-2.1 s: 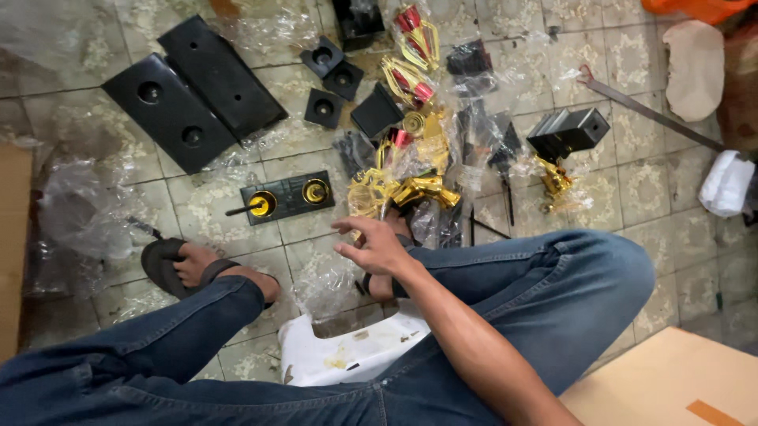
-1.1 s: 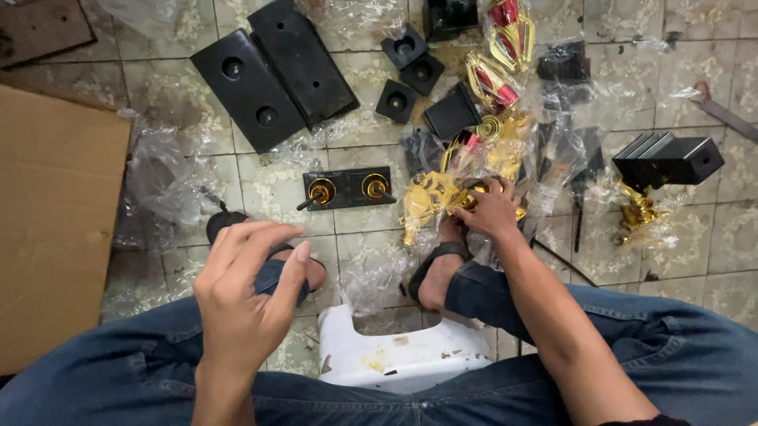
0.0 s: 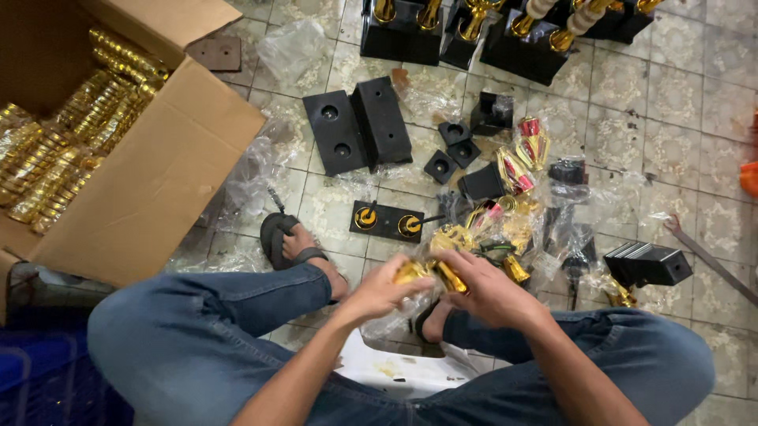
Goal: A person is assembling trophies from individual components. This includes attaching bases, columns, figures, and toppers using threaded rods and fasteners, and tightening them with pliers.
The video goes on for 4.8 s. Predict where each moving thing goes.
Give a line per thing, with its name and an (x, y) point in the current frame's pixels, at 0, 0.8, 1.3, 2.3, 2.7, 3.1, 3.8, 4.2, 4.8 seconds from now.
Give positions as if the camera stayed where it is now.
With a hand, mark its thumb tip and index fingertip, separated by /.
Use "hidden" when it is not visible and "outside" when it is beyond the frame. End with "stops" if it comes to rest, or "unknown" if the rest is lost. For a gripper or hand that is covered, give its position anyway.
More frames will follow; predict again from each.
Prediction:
gold cone-shaped trophy column: (411, 273) (343, 190) (357, 188) (377, 207) (372, 210) (372, 218) stops
gold cone-shaped trophy column: (450, 277) (456, 222) (417, 220) (417, 228) stops
large hollow black trophy base: (380, 122) (380, 122) (380, 122) (380, 122) (380, 122) (380, 122) (380, 122) (380, 122) (396, 110)
left hand: (438, 290)/(422, 280) (368, 206)/(328, 181) (379, 204)/(342, 177) (390, 223)/(371, 181) (391, 228)/(377, 186) (386, 228)/(382, 200) (391, 238)/(386, 211) (391, 212)/(381, 195) (389, 209)/(370, 187)
right hand: (443, 310)/(433, 259) (443, 245)/(447, 204) (422, 230)/(431, 202) (383, 235)/(375, 199) (376, 230)/(380, 191) (383, 231)/(380, 193) (417, 170)/(422, 151) (372, 153)/(405, 112) (394, 140)/(406, 101)

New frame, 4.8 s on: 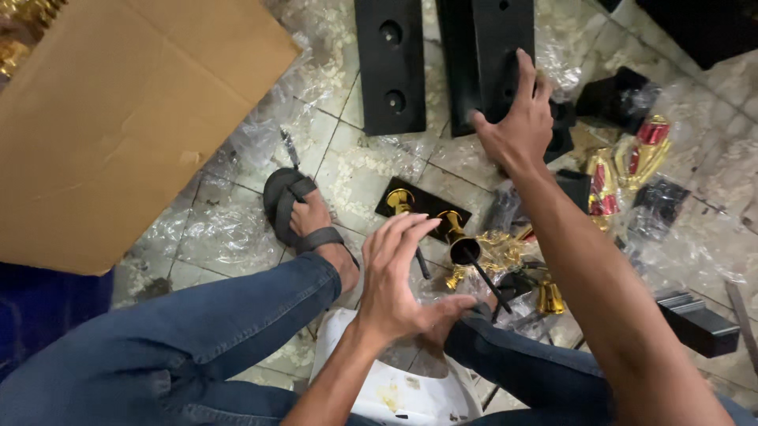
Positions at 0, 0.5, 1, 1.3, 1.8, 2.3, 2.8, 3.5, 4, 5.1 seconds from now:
large hollow black trophy base: (491, 62) (560, 64) (553, 257) (533, 336) (523, 351) (630, 264) (513, 242) (618, 225) (515, 267) (474, 243)
left hand: (469, 305)/(439, 228) (461, 349)/(445, 244) (416, 300)/(379, 251) (443, 328)/(419, 315) (426, 305)/(419, 298) (405, 256)/(416, 241) (384, 257)/(393, 233) (370, 274)/(363, 241) (356, 238)/(384, 232) (371, 188)/(429, 183)
right hand: (475, 113)/(520, 61) (575, 155)/(665, 78) (702, 354)/(670, 281) (644, 336)/(608, 309) outside/(649, 327) (698, 374)/(682, 324) (597, 300)/(579, 296) (676, 324)/(636, 302) (591, 351)/(579, 327) (531, 306)/(536, 276)

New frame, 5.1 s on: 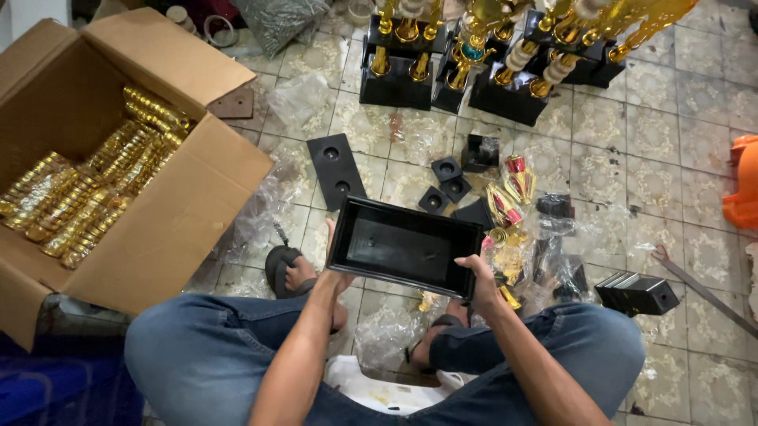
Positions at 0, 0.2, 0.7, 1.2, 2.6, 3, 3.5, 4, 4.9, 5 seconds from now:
large hollow black trophy base: (406, 247) (410, 243) (403, 243) (400, 252) (401, 249) (399, 254) (396, 258) (401, 261) stops
flat black base cover with two recessed holes: (336, 169) (336, 169) (336, 169) (336, 169) (336, 169) (336, 169) (336, 169) (336, 169) (363, 150) (380, 134)
left hand: (327, 222)/(364, 216) (322, 228)/(365, 231) (320, 230)/(364, 238) (326, 232)/(366, 237) (349, 251)/(311, 256) (355, 242)/(349, 248) (353, 247)/(350, 250) (357, 255)/(356, 248) stops
right hand: (453, 274)/(454, 258) (461, 271)/(460, 260) (449, 269)/(451, 260) (448, 270)/(449, 250) (459, 239)/(449, 251) (449, 246)/(447, 270) (438, 252)/(445, 271) (376, 184)/(389, 167) (365, 185)/(367, 146) (389, 175)/(391, 131)

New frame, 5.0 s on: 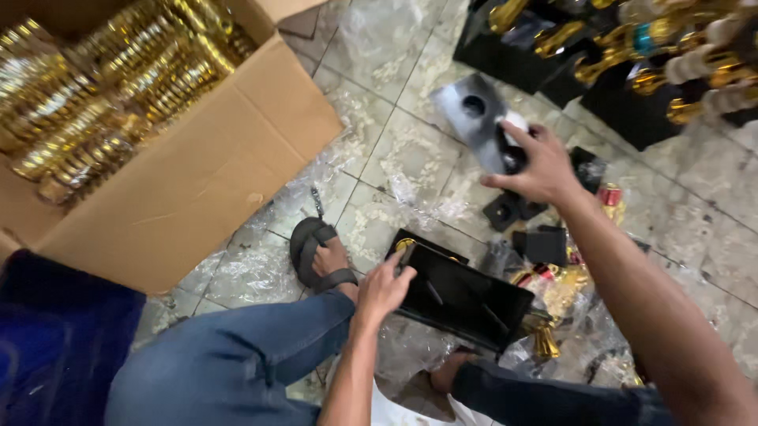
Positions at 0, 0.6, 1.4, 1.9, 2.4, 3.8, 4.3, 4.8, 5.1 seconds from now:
large hollow black trophy base: (462, 298) (461, 275) (440, 290) (445, 289) (460, 288) hidden hidden hidden hidden
flat black base cover with two recessed holes: (490, 130) (585, 274) (480, 283) (477, 294) (473, 284) (467, 276) (469, 280) (464, 279) (463, 277)
left hand: (415, 275)/(407, 259) (404, 271)/(403, 245) (397, 268)/(405, 254) (400, 268)/(407, 254) (425, 259)/(414, 259) (426, 262)/(409, 253) (426, 260)/(408, 251) (425, 265)/(407, 252) (424, 270)/(409, 232)
right hand: (485, 191)/(503, 129) (550, 373)/(615, 281) (493, 360)/(496, 282) (501, 368)/(490, 294) (497, 359)/(484, 292) (515, 292)/(499, 295) (535, 296)/(499, 291) (499, 302)/(508, 301) (500, 307)/(527, 285)

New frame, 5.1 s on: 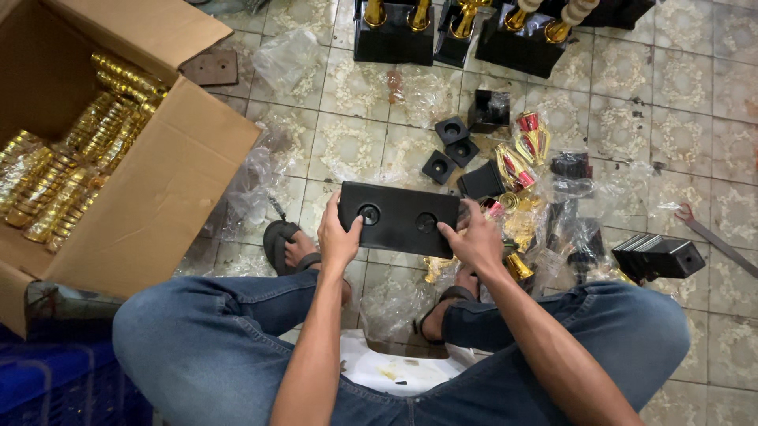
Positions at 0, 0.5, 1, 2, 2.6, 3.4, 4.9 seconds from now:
flat black base cover with two recessed holes: (399, 219) (399, 220) (396, 229) (399, 237) (400, 244) (398, 230) (400, 229)
left hand: (360, 222)/(338, 195) (356, 217)/(343, 225) (344, 219)/(335, 224) (357, 213)/(352, 220) (362, 216)/(357, 220) (358, 221)/(342, 198) (398, 253)/(377, 213)
right hand: (441, 235)/(460, 210) (443, 232)/(459, 214) (438, 240)/(454, 219) (430, 210)/(438, 222) (430, 212)/(435, 221) (432, 227)/(450, 190) (419, 262)/(431, 216)

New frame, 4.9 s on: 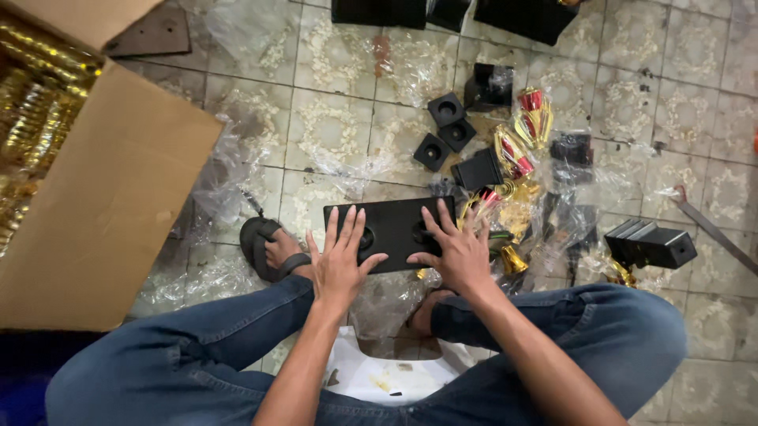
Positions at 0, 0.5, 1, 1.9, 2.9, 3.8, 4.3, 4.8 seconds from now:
green and black pliers: (499, 238) (499, 238) (499, 238) (499, 238) hidden (694, 280) (640, 228) (485, 235)
left hand: (389, 263)/(365, 218) (384, 263)/(366, 221) (380, 270)/(354, 223) (414, 278)/(418, 230) (397, 278)/(408, 229) (398, 268)/(422, 224) (382, 254)/(405, 219) (389, 262)/(398, 214)
right hand: (412, 269)/(424, 217) (419, 269)/(431, 223) (417, 270)/(429, 223) (707, 291)/(709, 275) (488, 252)/(488, 243) (676, 283)/(672, 265) (628, 263)/(638, 214) (510, 269)/(491, 227)

